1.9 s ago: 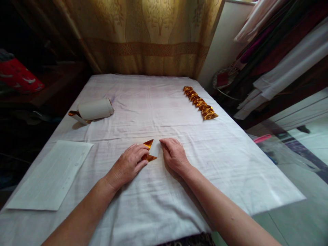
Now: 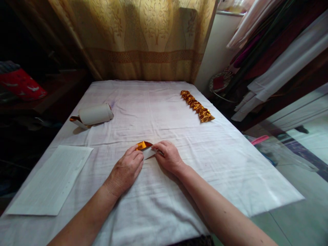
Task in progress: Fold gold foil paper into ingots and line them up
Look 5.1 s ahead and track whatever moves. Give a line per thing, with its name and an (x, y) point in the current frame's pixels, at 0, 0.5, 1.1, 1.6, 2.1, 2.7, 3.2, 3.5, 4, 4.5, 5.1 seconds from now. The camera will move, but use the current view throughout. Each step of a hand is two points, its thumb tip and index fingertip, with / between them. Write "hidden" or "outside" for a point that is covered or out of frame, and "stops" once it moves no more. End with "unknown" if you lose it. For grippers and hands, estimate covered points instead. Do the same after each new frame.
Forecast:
gold foil paper ingot: (147, 150) (145, 155) (142, 154) (142, 154) (143, 154) (143, 154) (141, 155) (142, 155) (143, 154) (144, 151) (144, 150)
left hand: (142, 161)/(145, 161) (140, 161)/(143, 161) (144, 172)/(147, 163) (144, 172)/(149, 161) (144, 173)/(149, 162) (141, 173)/(147, 168) (131, 162)/(134, 161) (134, 161)/(136, 157) (135, 158)/(137, 157) (136, 155)/(136, 157) (135, 153)/(136, 152)
right hand: (158, 153)/(152, 150) (152, 163)/(151, 163) (150, 157)/(150, 157) (149, 157)/(149, 156) (151, 155)/(149, 156) (152, 155)/(149, 155) (150, 161)/(147, 159) (149, 164)/(147, 159) (150, 162)/(148, 159) (151, 153)/(151, 154) (153, 149)/(152, 148)

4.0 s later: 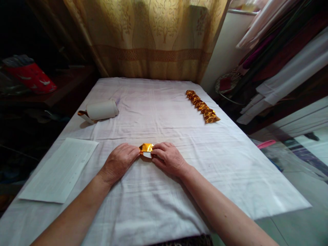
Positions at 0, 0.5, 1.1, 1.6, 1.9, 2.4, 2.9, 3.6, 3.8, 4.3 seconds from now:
left hand: (139, 154)/(140, 154) (140, 152)/(139, 153) (139, 149)/(140, 148) (140, 150)/(145, 147) (139, 151)/(145, 145) (136, 157)/(143, 148) (133, 160)/(139, 153) (141, 158)/(147, 147) (142, 156)/(147, 148) (143, 151)/(146, 148)
right hand: (153, 159)/(151, 156) (154, 150)/(155, 151) (156, 146)/(155, 146) (152, 151)/(149, 141) (147, 157)/(148, 143) (149, 155)/(151, 142) (149, 155)/(151, 142) (149, 163)/(148, 148) (155, 160)/(153, 147) (155, 150)/(152, 145)

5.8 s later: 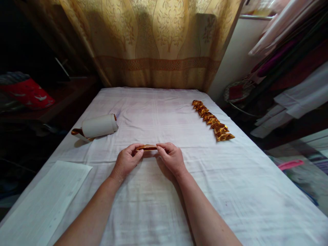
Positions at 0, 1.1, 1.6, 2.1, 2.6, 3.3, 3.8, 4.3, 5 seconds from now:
gold foil paper ingot: (148, 148) (149, 147) (149, 149) (148, 150) (149, 150) (150, 149) (180, 137) (229, 142) (228, 144)
left hand: (143, 151)/(144, 147) (140, 148)/(142, 145) (140, 149)/(143, 148) (140, 149)/(142, 151) (141, 150)/(142, 153) (142, 149)/(144, 151) stops
right hand: (158, 148)/(154, 147) (159, 148)/(156, 146) (159, 148)/(155, 150) (157, 150)/(154, 153) (157, 149)/(154, 153) (160, 148)/(158, 148) (192, 139)/(189, 138) (242, 147)/(240, 144) (236, 148)/(234, 145)

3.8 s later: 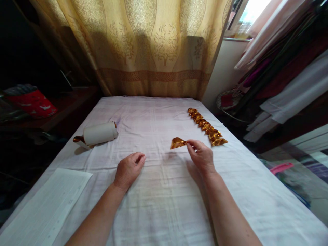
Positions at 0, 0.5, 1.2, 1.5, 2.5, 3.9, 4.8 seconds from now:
gold foil paper ingot: (178, 143) (223, 147) stops
gold foil sheet with white backing: hidden hidden hidden hidden (100, 132) (154, 165) (155, 174)
left hand: (144, 158)/(144, 159) (142, 157)/(144, 157) (142, 157)/(144, 157) (143, 156)/(144, 157) (106, 137)/(97, 126) (150, 177)/(149, 168) (146, 177)/(148, 178)
right hand: (189, 144)/(186, 143) (235, 151)/(234, 148) (230, 152)/(228, 150) (226, 151)/(223, 148) (179, 152)/(176, 152) (174, 164)/(170, 159) (162, 181)/(162, 177)

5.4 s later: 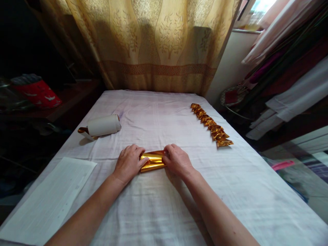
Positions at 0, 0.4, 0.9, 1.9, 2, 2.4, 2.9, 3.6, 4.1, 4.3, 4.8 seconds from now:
left hand: (147, 158)/(144, 154) (147, 160)/(145, 158) (147, 158)/(147, 153) (146, 157)/(147, 154) (146, 157)/(147, 154) (146, 157)/(147, 154) (146, 156)/(148, 155) (150, 160)/(149, 158) (150, 161)/(148, 158) (150, 162)/(148, 158) (151, 164)/(148, 158)
right hand: (166, 156)/(164, 153) (160, 155)/(162, 153) (164, 158)/(164, 159) (166, 156)/(164, 159) (166, 156)/(163, 159) (165, 155)/(163, 158) (165, 155)/(164, 157) (165, 156)/(161, 160) (158, 157)/(162, 158) (158, 160)/(162, 160) (156, 162)/(162, 161)

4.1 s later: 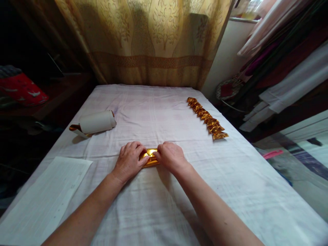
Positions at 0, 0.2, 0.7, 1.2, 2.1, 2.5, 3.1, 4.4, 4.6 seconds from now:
left hand: (147, 157)/(145, 154) (147, 157)/(145, 154) (148, 159)/(146, 153) (147, 160)/(146, 154) (147, 163)/(148, 156) (153, 180)/(156, 166) (140, 183)/(145, 167) (145, 177)/(148, 169) (147, 170)/(147, 169)
right hand: (155, 152)/(159, 154) (155, 155)/(159, 155) (153, 158)/(159, 156) (161, 163)/(162, 154) (152, 175)/(155, 155) unknown

